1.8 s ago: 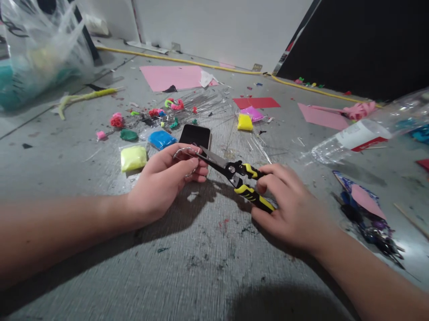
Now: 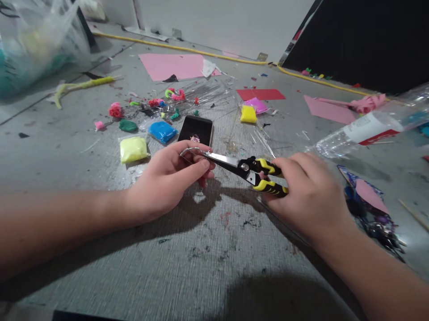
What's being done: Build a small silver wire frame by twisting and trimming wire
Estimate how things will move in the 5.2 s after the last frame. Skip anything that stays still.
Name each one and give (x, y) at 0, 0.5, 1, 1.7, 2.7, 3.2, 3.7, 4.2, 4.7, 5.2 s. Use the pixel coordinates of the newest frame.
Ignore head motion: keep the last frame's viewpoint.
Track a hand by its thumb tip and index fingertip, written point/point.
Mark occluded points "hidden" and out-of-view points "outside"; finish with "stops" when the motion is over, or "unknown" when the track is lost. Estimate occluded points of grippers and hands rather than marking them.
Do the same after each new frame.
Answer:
yellow and black pliers: (250, 171) (249, 172) (260, 161) (265, 157) (283, 160) stops
silver wire frame: (192, 152) (192, 153) (196, 154) (203, 197) (223, 217) (223, 215) (223, 218) (223, 219) (222, 214) (218, 207)
left hand: (213, 166)/(212, 153) (211, 162)/(211, 148) (212, 165)/(209, 149) (210, 210)/(200, 211) (214, 236)/(230, 227) (214, 236)/(229, 229) (214, 237)/(230, 232) (216, 238)/(228, 231) (216, 235)/(227, 223) (222, 221)/(230, 207)
right hand: (263, 179)/(265, 174) (260, 182)/(262, 180) (264, 174)/(274, 168) (243, 162)/(245, 160) (187, 145)/(205, 142) (185, 144)/(205, 143) (185, 150)/(205, 141) (221, 126)/(228, 119) (292, 124)/(327, 122) unknown

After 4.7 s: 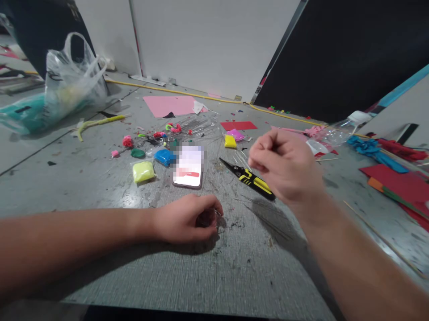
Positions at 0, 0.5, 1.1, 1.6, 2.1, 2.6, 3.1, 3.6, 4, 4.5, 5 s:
silver wire frame: (217, 217) (213, 212) (211, 206) (208, 194) (204, 189) (205, 193) (206, 193) (206, 193) (206, 194) (206, 194) (209, 191)
left hand: (213, 232)/(220, 223) (217, 222)/(222, 211) (217, 220)/(221, 199) (214, 205)/(219, 186) (213, 195)/(209, 179) (212, 201)/(216, 181) (212, 203)/(218, 183) (212, 205)/(219, 184) (212, 205)/(219, 184) (213, 205)/(218, 183) (213, 205)/(215, 183)

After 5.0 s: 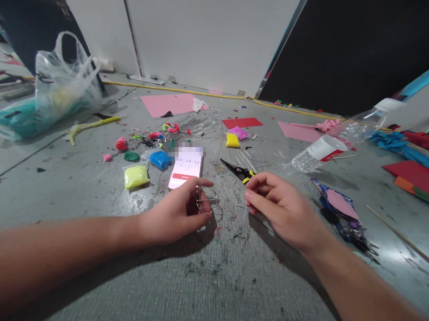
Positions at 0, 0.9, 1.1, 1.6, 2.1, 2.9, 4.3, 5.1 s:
silver wire frame: (206, 199) (217, 220) stops
short silver wire piece: (245, 208) (237, 199) (234, 197) (228, 202) (226, 204) (224, 207) (222, 210) (226, 217)
left hand: (211, 215)/(214, 188) (217, 239)/(227, 195) (217, 239)/(229, 199) (215, 239)/(228, 203) (213, 232)/(227, 204) (213, 233)/(227, 208) (220, 228)/(222, 214) (220, 228)/(224, 212)
right hand: (243, 192)/(246, 192) (231, 202)/(237, 201) (228, 203)/(232, 203) (224, 207)/(229, 206) (224, 205)/(231, 205) (224, 205)/(232, 204) (224, 210)/(229, 210) (225, 207)/(228, 216)

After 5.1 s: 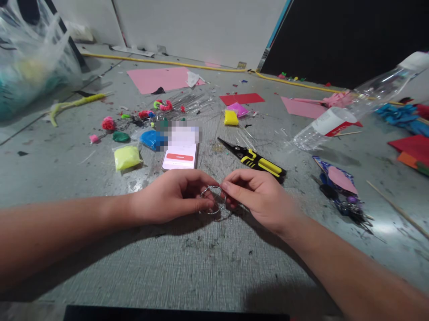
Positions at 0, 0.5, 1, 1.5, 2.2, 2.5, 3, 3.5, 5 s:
silver wire frame: (211, 199) (208, 196) (209, 204) (202, 176) stops
short silver wire piece: (221, 195) (210, 210) (212, 217) (214, 188) (218, 184) (217, 182) (216, 184) (213, 177) (210, 172)
left hand: (214, 206)/(219, 191) (213, 204)/(211, 189) (219, 214)/(215, 201) (214, 177)/(202, 176) (216, 182)/(196, 180) (214, 182)/(193, 180) (215, 180)/(200, 176) (212, 173)/(206, 168) (216, 174)/(207, 175)
right hand: (219, 185)/(222, 194) (220, 187)/(223, 197) (215, 197)/(219, 203) (213, 191)/(218, 195) (222, 186)/(221, 187) (218, 187)/(219, 189) (217, 186)/(219, 190) (216, 180)/(216, 180) (218, 175)/(220, 183)

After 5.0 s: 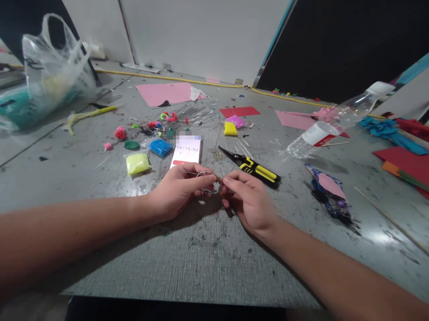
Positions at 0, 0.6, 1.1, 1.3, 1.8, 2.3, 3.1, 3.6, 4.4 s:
silver wire frame: (210, 182) (211, 182) (209, 182) (209, 182) (211, 183) (211, 182) (211, 191) (213, 185) (214, 184)
short silver wire piece: (214, 177) (205, 176) (199, 174) (199, 175) (202, 178) (201, 178) (198, 184) (221, 186) (222, 184)
left hand: (220, 178)/(212, 179) (221, 182)/(213, 178) (219, 182)/(209, 178) (219, 184)/(208, 178) (220, 187)/(207, 182) (220, 189)/(209, 183) (218, 200)/(212, 194) (220, 191)/(214, 187) (222, 190)/(216, 188)
right hand: (221, 179)/(223, 186) (223, 182)/(226, 189) (242, 172)/(230, 181) (241, 171)/(233, 178) (222, 186)/(223, 191) (221, 190)/(220, 189) (216, 194)/(228, 181) (227, 189)/(223, 190) (223, 188)/(223, 184)

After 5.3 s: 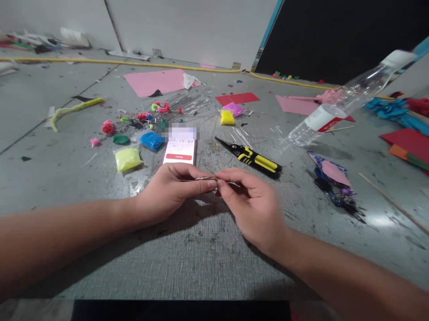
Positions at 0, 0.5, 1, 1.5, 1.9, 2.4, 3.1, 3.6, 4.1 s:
silver wire frame: (207, 179) (208, 181) (209, 179) (209, 174) (210, 174) (212, 174) (216, 175) (216, 172) (212, 177)
short silver wire piece: (221, 181) (218, 181) (216, 179) (216, 174) (216, 174) (216, 171) (219, 171) (220, 170) (216, 173)
left hand: (217, 185)/(212, 183) (216, 186)/(211, 185) (217, 184)/(216, 183) (216, 179)/(215, 175) (216, 178)/(214, 175) (216, 173)/(216, 170) (217, 178)/(220, 171) (217, 179)/(221, 175) (215, 182)/(218, 182)
right hand: (220, 182)/(214, 182) (218, 187)/(214, 183) (217, 185)/(215, 181) (217, 178)/(217, 175) (216, 178)/(219, 174) (217, 174)/(222, 174) (220, 168)/(220, 170) (220, 168)/(221, 168) (212, 176)/(217, 176)

